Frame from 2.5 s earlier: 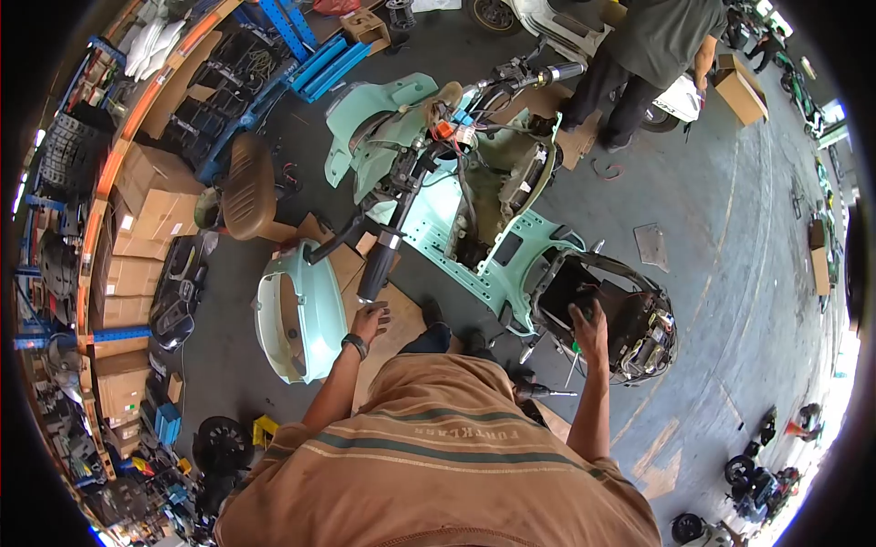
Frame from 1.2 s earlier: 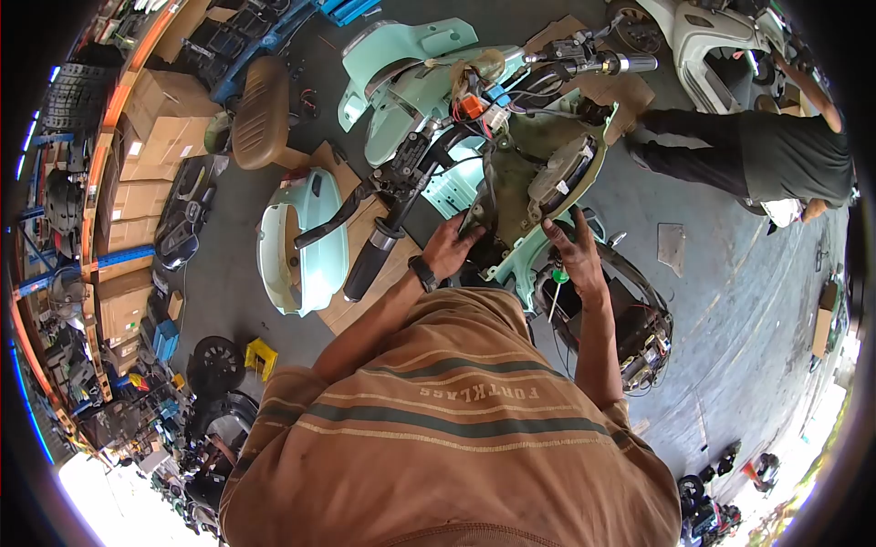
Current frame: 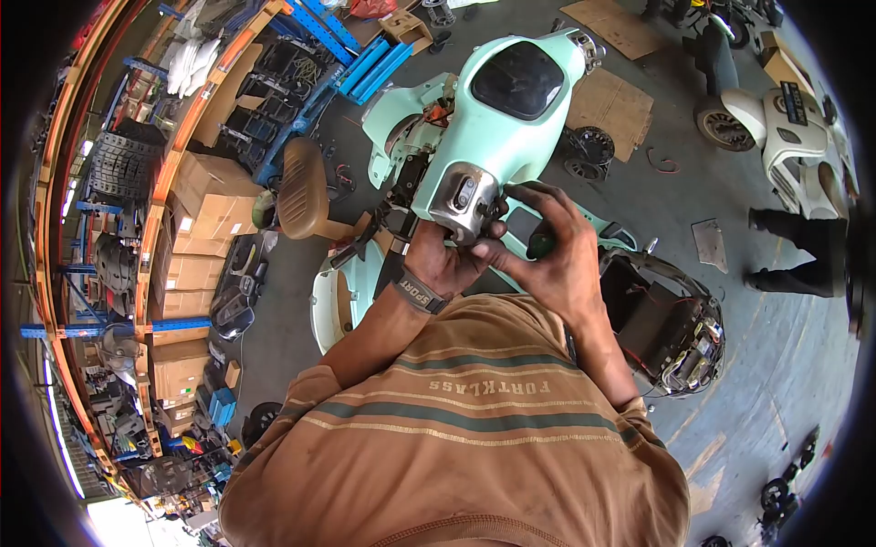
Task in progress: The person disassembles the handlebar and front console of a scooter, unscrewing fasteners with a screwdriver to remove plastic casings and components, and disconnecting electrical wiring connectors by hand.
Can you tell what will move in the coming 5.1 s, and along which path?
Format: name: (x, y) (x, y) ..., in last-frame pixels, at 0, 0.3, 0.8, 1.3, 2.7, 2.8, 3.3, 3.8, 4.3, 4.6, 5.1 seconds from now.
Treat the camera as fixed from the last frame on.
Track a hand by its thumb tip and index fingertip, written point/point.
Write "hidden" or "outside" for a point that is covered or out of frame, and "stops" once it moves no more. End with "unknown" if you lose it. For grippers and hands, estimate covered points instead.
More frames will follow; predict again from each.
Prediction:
green and black handled screwdriver: (541, 243) (517, 234) (480, 272) (444, 277) (401, 227) (368, 220) (498, 335) (561, 275) (556, 243) (585, 243) (608, 224)
mint green handlebar cover with speedometer: (509, 109) (510, 106) (520, 126) (491, 86) (500, 176) (504, 177) (534, 193) (504, 218) (500, 224) (523, 220) (532, 197)
silver handlebar switch unit: (463, 201) (480, 184) hidden hidden (431, 204) (394, 196) (365, 228) stops
left hand: (446, 188)/(491, 191) (460, 193)/(496, 188) (452, 184)/(486, 189) (425, 178)/(431, 169) (489, 148)/(506, 148) (509, 148)/(527, 149) (508, 243)/(526, 251) (498, 304)/(513, 297) (505, 326)/(520, 319) (488, 320)/(495, 316) (474, 305)/(476, 305)
right hand: (482, 250)/(517, 190) (459, 246)/(511, 188) (450, 215)/(497, 210) (448, 201)/(492, 201) (363, 199)/(407, 216) (340, 201)/(384, 206) (548, 263)/(531, 268) (560, 190)/(536, 221) (528, 187)/(518, 201) (563, 189)/(559, 197) (588, 174)/(584, 177)

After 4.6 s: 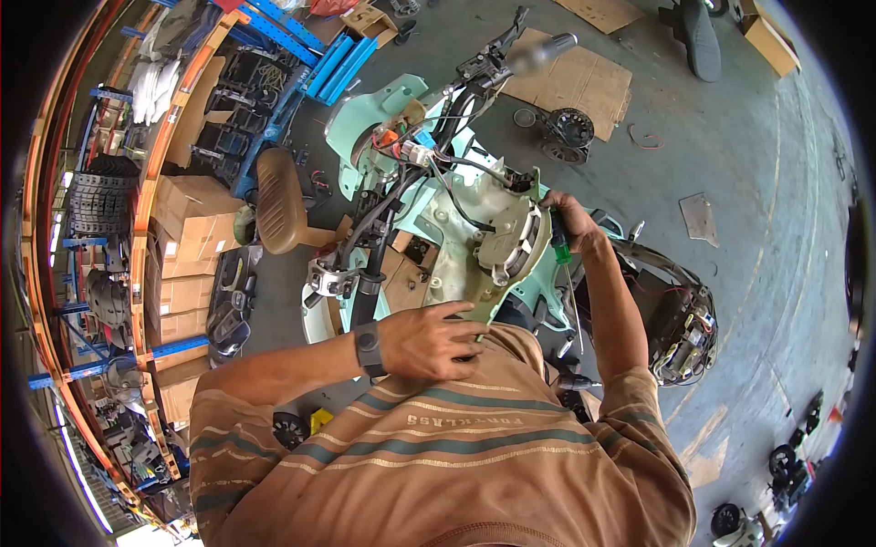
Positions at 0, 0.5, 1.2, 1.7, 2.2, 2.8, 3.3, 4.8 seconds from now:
green and black handled screwdriver: (564, 258) (586, 246) (561, 247) (618, 226) (642, 220) (674, 247) (679, 241) hidden
mint green handlebar cover with speedometer: (495, 243) (502, 218) (508, 206) (506, 194) (495, 196) (520, 185) (522, 175) (510, 167)
left hand: (461, 366)/(468, 361) (450, 340)/(453, 338) (549, 128)/(535, 101) (547, 92)/(556, 121) (532, 159)/(548, 122) (523, 125)/(535, 91) (522, 98)/(539, 76) (461, 41)/(517, 66)
right hand: (538, 201)/(534, 210) (563, 193)/(559, 195) (549, 205)/(539, 180) (646, 175)/(648, 165) (689, 230)/(703, 239) (727, 302)/(729, 315) (749, 363)/(749, 341) unknown

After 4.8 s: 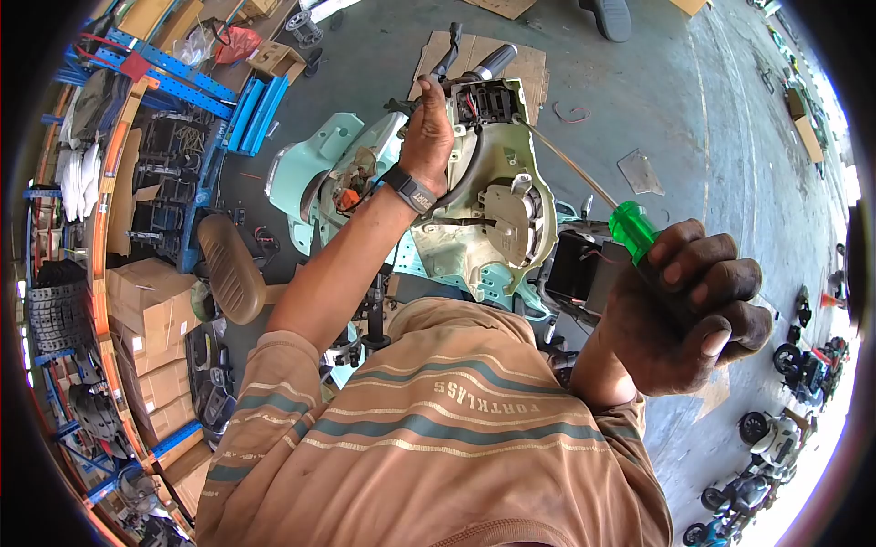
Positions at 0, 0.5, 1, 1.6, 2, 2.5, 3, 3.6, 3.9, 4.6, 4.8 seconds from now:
green and black handled screwdriver: hidden (626, 227) (619, 227) (615, 217) (569, 216) (598, 134) (611, 145) (610, 223) (615, 235) (590, 230) (596, 248)
left hand: (419, 81)/(472, 93) (425, 78)/(476, 89) (433, 80)/(468, 99) (439, 79)/(471, 105) (476, 87)/(481, 96) (460, 80)/(463, 98) (467, 81)/(460, 98) (509, 112)/(476, 100) (517, 121)/(485, 106) (508, 113)/(481, 102) (507, 111)/(479, 101)

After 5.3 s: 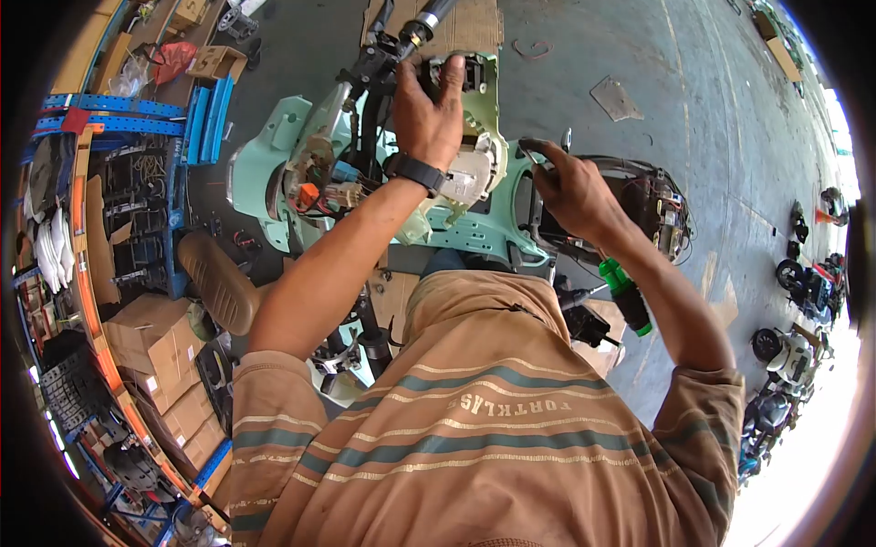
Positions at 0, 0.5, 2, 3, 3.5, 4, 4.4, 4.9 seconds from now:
green and black handled screwdriver: (594, 248) (503, 296) (526, 264) (509, 270) (512, 270) (531, 265) (542, 274) (521, 297)
mint green handlebar cover with speedometer: (469, 157) (431, 140) (497, 127) (508, 107) (507, 94) (519, 88) (529, 94) (539, 114)
left hand: (462, 57)/(431, 58) (394, 69)/(396, 68) (444, 60)/(447, 57) (468, 84)/(438, 45) (454, 93)/(428, 44) (495, 106)/(430, 42) (537, 146)/(463, 62) (543, 166)/(480, 70)
right hand: (538, 177)/(530, 150) (501, 254)/(503, 251) (504, 185)/(480, 206) (491, 180)/(470, 201) (531, 242)/(483, 270) (544, 285)/(530, 275) (537, 293)/(533, 288) (505, 323)/(494, 281)

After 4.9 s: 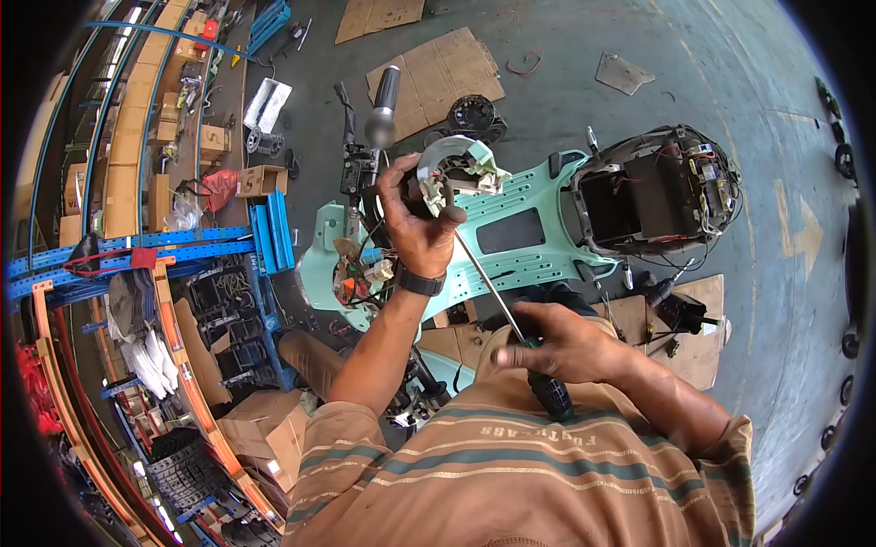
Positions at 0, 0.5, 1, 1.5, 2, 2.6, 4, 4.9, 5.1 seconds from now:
green and black handled screwdriver: (517, 331) (496, 328) (503, 327) (517, 324) (559, 334) (572, 314) (559, 262) (560, 256) (570, 262)
mint green handlebar cover with speedometer: (460, 171) (459, 168) (462, 174) (454, 179) (443, 170) (470, 199) (462, 183) stops
left hand: (472, 219)/(405, 157) (466, 225)/(409, 154) (483, 229)/(415, 154) (486, 231)/(416, 159) (459, 201)/(399, 152) (458, 183)/(408, 159) (477, 180)/(435, 135) (478, 170)/(432, 136) (482, 174)/(436, 137)
right hand: (495, 359)/(498, 322) (484, 320)/(488, 324) (476, 296)/(475, 298) (465, 258)/(458, 251) (497, 257)/(490, 234) (568, 275)/(576, 273) (562, 270)/(552, 250) (557, 243)/(542, 239) (572, 236)/(541, 237)

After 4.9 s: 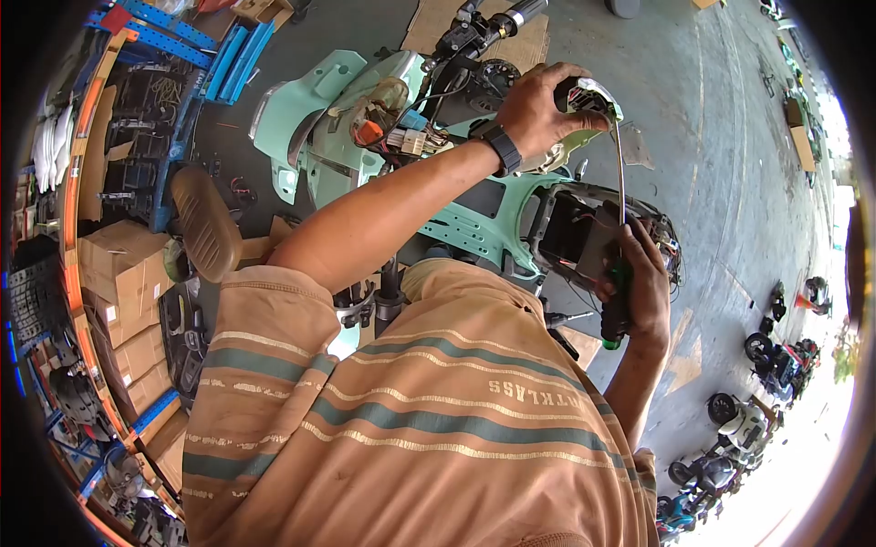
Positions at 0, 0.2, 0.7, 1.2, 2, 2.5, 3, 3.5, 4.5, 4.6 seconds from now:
green and black handled screwdriver: (621, 239) (623, 248) (600, 255) (601, 265) (592, 268) (602, 261) (604, 264) (608, 264) stops
mint green handlebar cover with speedometer: (575, 123) (577, 125) (591, 128) (593, 133) stops
left hand: (604, 131)/(582, 77) (604, 136)/(588, 81) (604, 147)/(596, 89) (605, 157)/(599, 100) stops
right hand: (631, 228)/(612, 217) (635, 231)/(617, 215) (608, 230)/(595, 231) (608, 218)/(595, 220) (605, 213)/(600, 204) (606, 203)/(595, 196) (611, 204)/(599, 198) stops

